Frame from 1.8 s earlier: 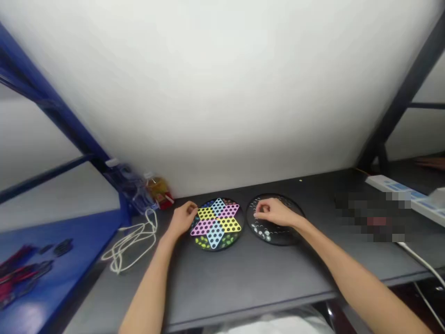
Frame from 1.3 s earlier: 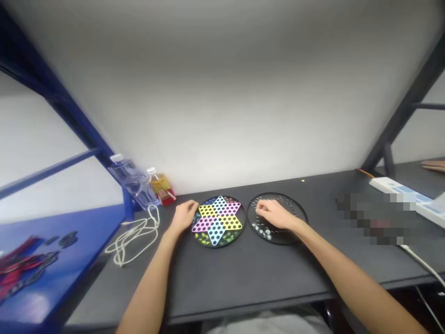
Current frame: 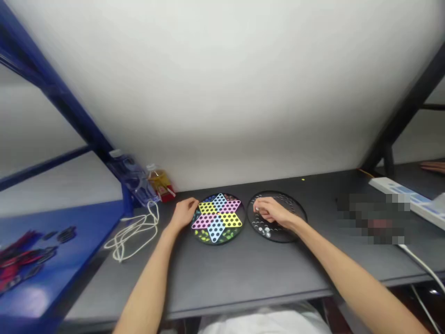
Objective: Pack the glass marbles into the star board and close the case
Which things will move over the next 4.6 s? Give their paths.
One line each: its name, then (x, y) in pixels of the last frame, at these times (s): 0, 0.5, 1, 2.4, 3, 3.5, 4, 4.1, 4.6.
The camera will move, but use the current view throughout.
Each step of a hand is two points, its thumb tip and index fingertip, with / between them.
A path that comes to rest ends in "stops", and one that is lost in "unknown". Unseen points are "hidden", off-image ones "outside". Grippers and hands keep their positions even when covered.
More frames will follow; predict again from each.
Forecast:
handful of glass marbles: (263, 212) (267, 220) (274, 200) (267, 220) (266, 213) hidden hidden hidden (276, 219)
right hand: (255, 207)/(257, 212) (264, 224)/(263, 222) (272, 199)/(274, 203) (264, 222)/(266, 226) (263, 214)/(263, 217) (271, 193)/(282, 204) (269, 233)/(263, 232) (270, 235)/(263, 233) (267, 228)/(263, 226)

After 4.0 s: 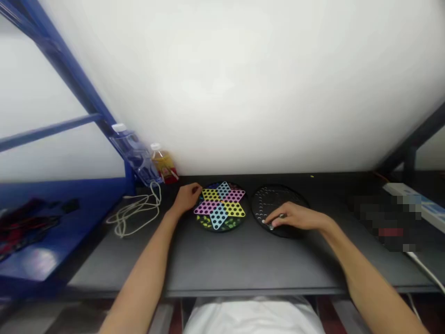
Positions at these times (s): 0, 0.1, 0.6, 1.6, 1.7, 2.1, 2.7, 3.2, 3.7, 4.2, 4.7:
handful of glass marbles: hidden hidden (281, 212) (258, 197) (256, 196) (248, 190) (243, 194) (243, 197) (243, 201) stops
right hand: (274, 225)/(266, 224) (274, 228)/(266, 225) (272, 221)/(267, 218) (261, 173)/(267, 183) (252, 172)/(258, 184) (243, 175)/(246, 188) (240, 179)/(241, 190) (241, 179)/(241, 188) (251, 177)/(249, 186) (294, 189)/(297, 190) (295, 185)/(297, 188)

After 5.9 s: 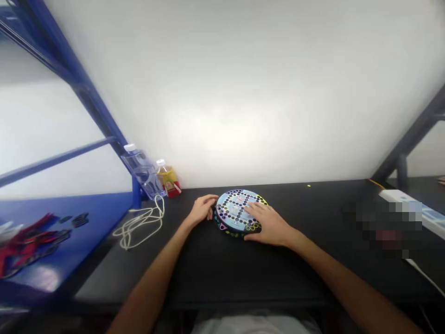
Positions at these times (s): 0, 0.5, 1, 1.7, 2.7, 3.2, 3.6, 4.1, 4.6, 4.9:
round patterned case lid: (241, 211) (239, 212) (240, 215) (241, 216) (242, 218) stops
left hand: (217, 201)/(219, 198) (220, 204)/(220, 199) (219, 210)/(220, 200) (218, 215)/(221, 198) (217, 226)/(224, 194) (220, 225)/(225, 195) (224, 217)/(225, 194) (224, 220)/(225, 194) (224, 222)/(226, 193) (225, 216)/(225, 193)
right hand: (247, 241)/(244, 208) (242, 242)/(240, 212) (246, 247)/(240, 215) (260, 208)/(257, 199) (262, 204)/(263, 201) unknown

